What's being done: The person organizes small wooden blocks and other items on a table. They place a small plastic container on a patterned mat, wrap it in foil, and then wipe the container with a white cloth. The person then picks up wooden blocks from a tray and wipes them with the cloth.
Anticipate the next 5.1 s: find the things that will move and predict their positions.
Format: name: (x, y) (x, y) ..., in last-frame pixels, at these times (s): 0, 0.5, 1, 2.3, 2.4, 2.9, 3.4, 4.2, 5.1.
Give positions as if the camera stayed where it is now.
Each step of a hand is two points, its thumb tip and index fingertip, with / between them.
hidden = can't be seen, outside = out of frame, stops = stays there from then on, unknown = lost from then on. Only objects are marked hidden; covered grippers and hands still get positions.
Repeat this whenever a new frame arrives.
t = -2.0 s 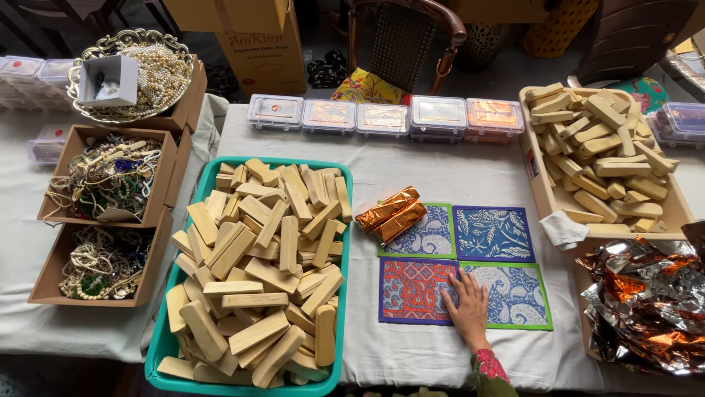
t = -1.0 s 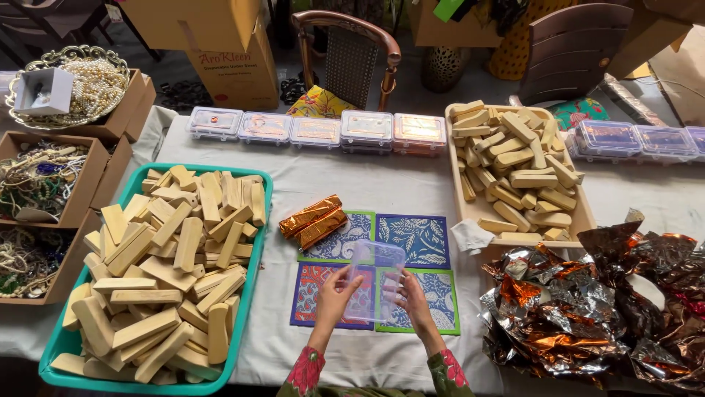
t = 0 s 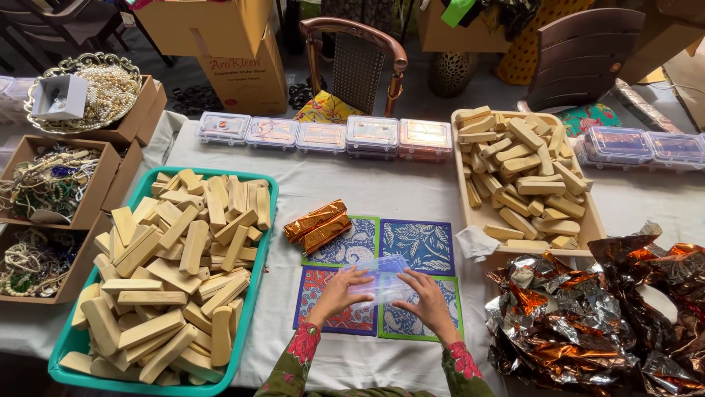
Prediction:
clear plastic hinged container: (379, 280) (382, 262) (379, 255) (378, 255) (378, 252) (374, 255) (374, 248) stops
white cloth: (476, 243) (476, 243) (476, 243) (384, 242) (378, 254) (367, 265) (366, 260) (363, 274) (359, 267)
left hand: (371, 301)/(372, 277) (361, 293)/(351, 275) (362, 282)/(349, 283) (366, 283)/(347, 259) (366, 283)/(347, 260) (364, 287)/(346, 261) stops
right hand: (395, 301)/(399, 274) (418, 244)/(436, 231) (406, 240)/(410, 224) (410, 241)/(410, 230) (407, 253)/(409, 239) (373, 269)/(372, 259) (373, 270)/(369, 254) (369, 278)/(368, 274) (364, 268)/(357, 260)

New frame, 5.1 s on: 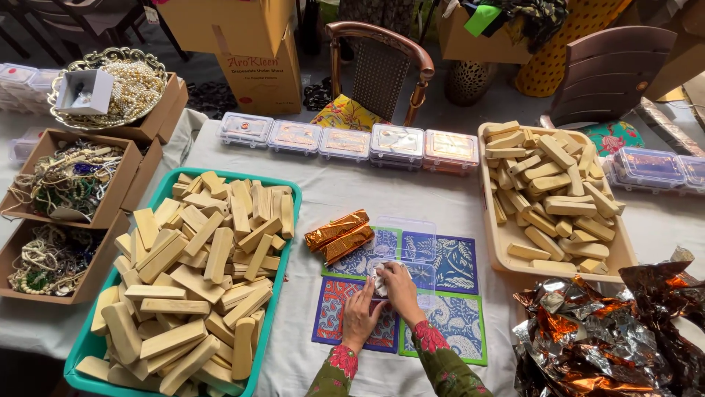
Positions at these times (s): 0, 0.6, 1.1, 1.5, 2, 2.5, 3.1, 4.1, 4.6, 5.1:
white cloth: (382, 279) (398, 289) (380, 284) (407, 281) (378, 286) (412, 270) (404, 295) (415, 275) (380, 284) (393, 278)
right hand: (386, 279)/(379, 271) (407, 288)/(402, 288) (383, 279)/(377, 272) (414, 277)/(409, 272) (380, 286)/(374, 283) (405, 283)/(405, 267) (409, 292)/(407, 292) (416, 280)/(410, 273) (384, 287)/(381, 285) (401, 277)/(397, 266)

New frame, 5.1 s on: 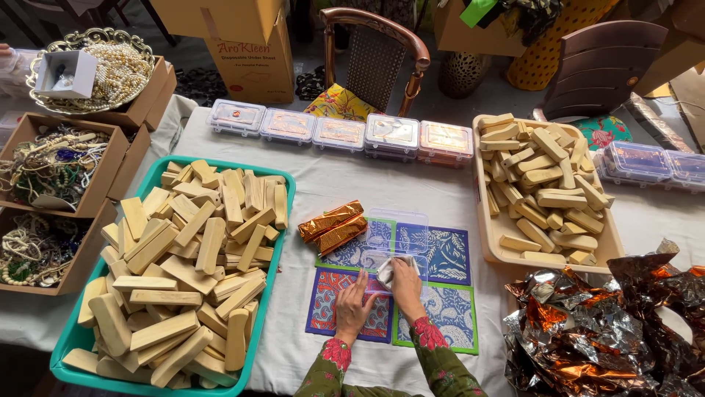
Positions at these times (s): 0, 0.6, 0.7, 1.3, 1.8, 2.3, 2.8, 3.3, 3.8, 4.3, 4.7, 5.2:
white cloth: (388, 270) (374, 281) (370, 280) (482, 261) (495, 269) stops
copper foil roll: (340, 235) (340, 235) (340, 235) (340, 235) (340, 235) (348, 228) (348, 230) (370, 251) (399, 264) (400, 265) (396, 269) (399, 271)
left hand: (379, 294)/(365, 270) (377, 293)/(364, 269) (376, 294)/(365, 270) (380, 294)/(361, 267) (384, 297)/(362, 267) (348, 243)/(340, 221) (347, 247)/(335, 228) (372, 252)/(368, 248) (397, 266)/(399, 264) (397, 266)/(401, 261) (396, 270)/(383, 255) (394, 270)/(379, 258)
right hand: (396, 270)/(392, 259) (381, 279)/(384, 275) (372, 278)/(374, 274) (481, 267)/(486, 258) (421, 267)/(423, 256) (393, 282)/(390, 275) (392, 283)/(391, 276) (396, 272)/(395, 264) (411, 265)/(405, 263) stops

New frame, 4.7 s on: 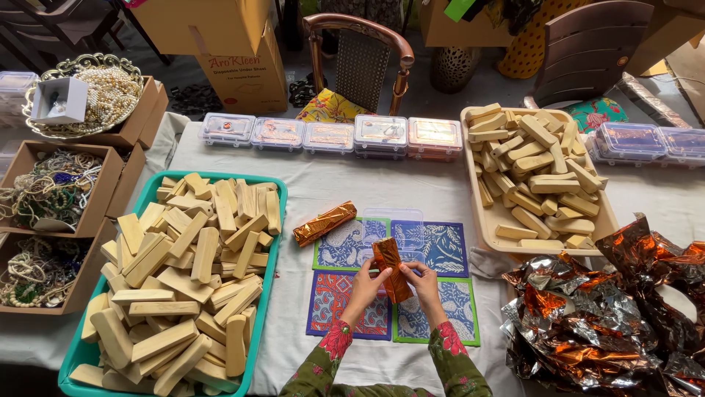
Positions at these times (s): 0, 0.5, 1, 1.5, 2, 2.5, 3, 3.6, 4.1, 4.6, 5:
copper foil roll: (391, 269) (394, 271) (393, 276) (393, 275) (393, 276) (394, 281) (390, 285) (392, 284) (382, 283) stops
copper foil roll: (325, 223) (325, 223) (325, 223) (325, 223) (325, 223) (325, 223) (325, 223) (325, 223) (325, 223) (334, 219) (336, 214)
left hand: (391, 269)/(377, 256) (388, 270)/(374, 259) (388, 277)/(374, 268) (388, 274)/(374, 265) (369, 267)/(356, 256) (377, 290)/(359, 268) (385, 296)/(381, 275) (386, 296)/(380, 274) (378, 286)/(374, 268) (330, 234)/(320, 207) (339, 231)/(325, 220)
right hand: (403, 266)/(401, 265) (401, 263)/(402, 261) (395, 270)/(396, 256) (394, 270)/(393, 264) (393, 270)/(391, 264) (391, 275)/(388, 268) (391, 279)/(388, 272) (410, 282)/(410, 266) (387, 296)/(388, 274) (387, 296)/(387, 274) (381, 296)/(388, 272)

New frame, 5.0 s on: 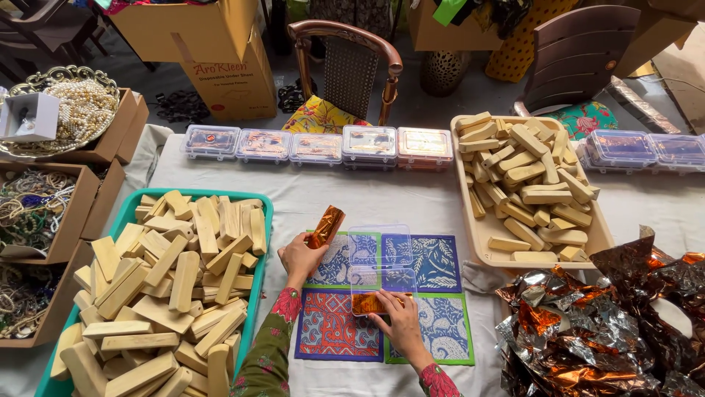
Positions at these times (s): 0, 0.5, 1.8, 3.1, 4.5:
copper foil roll: (325, 228) (376, 274) (382, 289) (382, 285) (384, 282)
left hand: (328, 246)/(314, 234) (375, 283)/(375, 270) (368, 294)/(357, 280) (361, 285)/(369, 273) (369, 293)/(362, 273)
right hand: (371, 316)/(378, 290) (395, 277)/(383, 273) (397, 280)/(395, 276) (402, 284)/(401, 274) (411, 276)/(426, 259)

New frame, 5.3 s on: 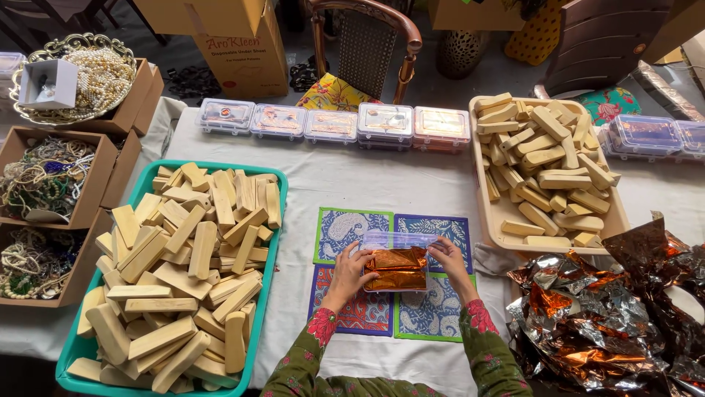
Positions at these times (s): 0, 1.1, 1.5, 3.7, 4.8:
left hand: (376, 276)/(373, 254) (367, 272)/(364, 261) (367, 275)/(360, 262) outside/(405, 388) (379, 291)/(383, 270)
right hand: (428, 249)/(428, 235) (422, 270)/(421, 255) (418, 282)/(423, 257) (416, 286)/(422, 264) (397, 308)/(404, 274)

